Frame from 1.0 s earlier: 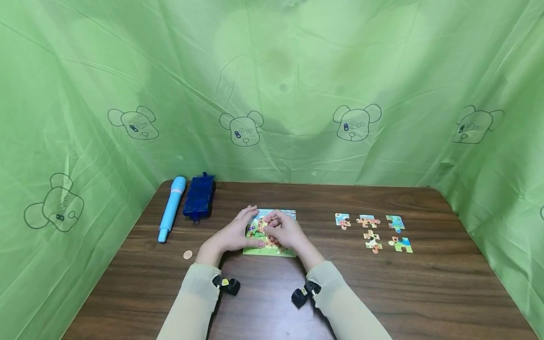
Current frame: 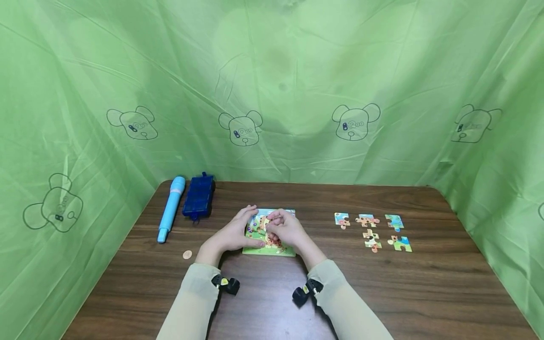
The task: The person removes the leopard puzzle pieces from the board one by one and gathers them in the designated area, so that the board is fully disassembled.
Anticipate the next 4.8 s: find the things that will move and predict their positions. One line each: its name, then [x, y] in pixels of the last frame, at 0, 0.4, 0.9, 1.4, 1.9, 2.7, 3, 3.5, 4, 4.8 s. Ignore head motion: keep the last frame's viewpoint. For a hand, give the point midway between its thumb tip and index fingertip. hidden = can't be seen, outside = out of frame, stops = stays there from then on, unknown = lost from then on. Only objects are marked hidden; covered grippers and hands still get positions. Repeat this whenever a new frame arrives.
puzzle piece with purple flower: [259, 225] [263, 216] [297, 219] [329, 226] [339, 233] [345, 236] stops
right hand: [265, 225] [268, 216] [302, 217] [336, 225] [347, 231] [351, 235] [352, 236] [351, 237] [352, 236] [329, 227]

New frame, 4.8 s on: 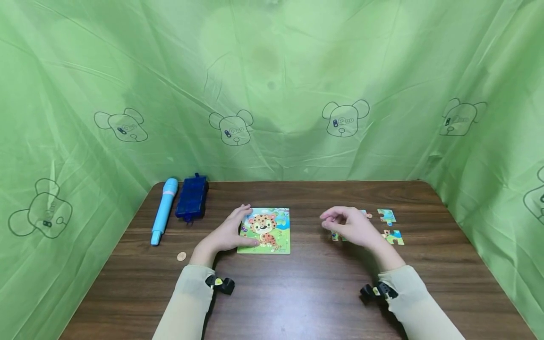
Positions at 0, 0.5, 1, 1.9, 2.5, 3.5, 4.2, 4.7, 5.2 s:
right hand: [322, 224] [297, 239] [282, 240] [279, 244] [280, 244] [280, 242] [280, 239] [280, 238] [284, 233]

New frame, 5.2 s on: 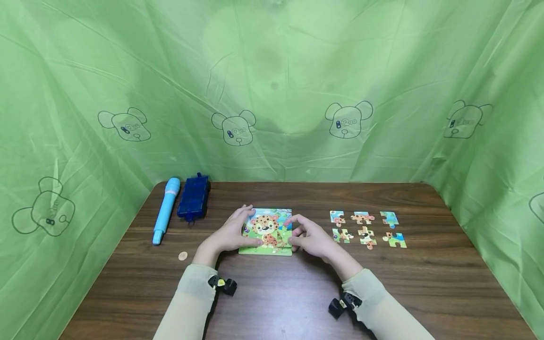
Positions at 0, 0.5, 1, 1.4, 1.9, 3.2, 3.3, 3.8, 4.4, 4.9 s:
green corner puzzle piece with orange patch: [285, 237] [297, 230] [318, 226] [365, 233] [403, 256] [406, 267] stops
right hand: [285, 234] [296, 226] [317, 220] [367, 227] [408, 255] [396, 248] [385, 242] [299, 229] [273, 233] [266, 244]

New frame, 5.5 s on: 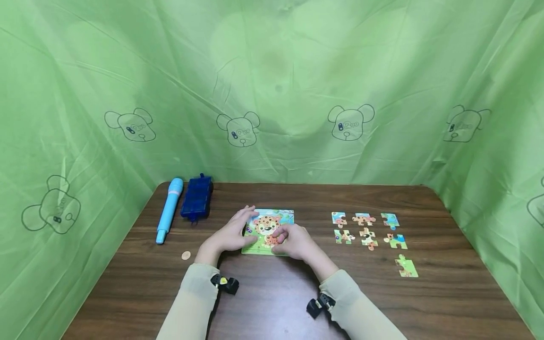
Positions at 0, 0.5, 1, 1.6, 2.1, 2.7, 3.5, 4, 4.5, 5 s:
puzzle piece with leopard body: [269, 246] [270, 244] [270, 243] [271, 242] [273, 240] [281, 238] [344, 233] [373, 250] [374, 259] [374, 260]
right hand: [271, 248] [271, 247] [271, 246] [272, 244] [272, 242] [281, 239] [350, 233] [380, 249] [383, 258] [381, 260]

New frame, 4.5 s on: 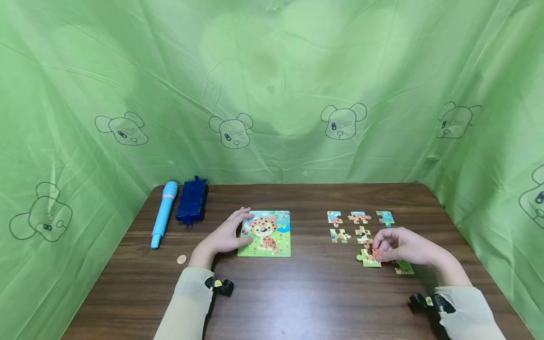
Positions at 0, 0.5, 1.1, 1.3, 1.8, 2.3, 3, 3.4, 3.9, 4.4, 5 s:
right hand: [378, 256] [377, 259] [375, 260] [375, 259] [363, 246] [315, 237] [257, 238] [254, 246] stops

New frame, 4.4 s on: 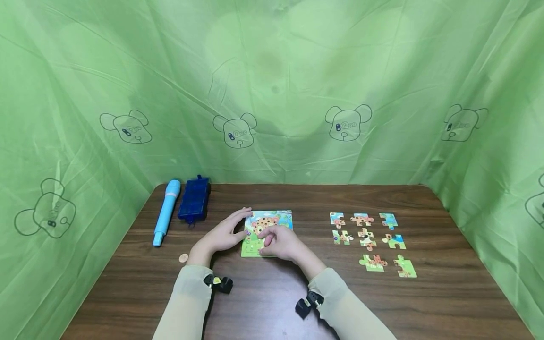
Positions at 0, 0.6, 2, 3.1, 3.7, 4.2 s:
green grass corner puzzle piece: [251, 247] [251, 246] [254, 241] [337, 229] [345, 257] [346, 260]
right hand: [257, 250] [257, 248] [260, 240] [341, 227] [347, 251] [347, 255]

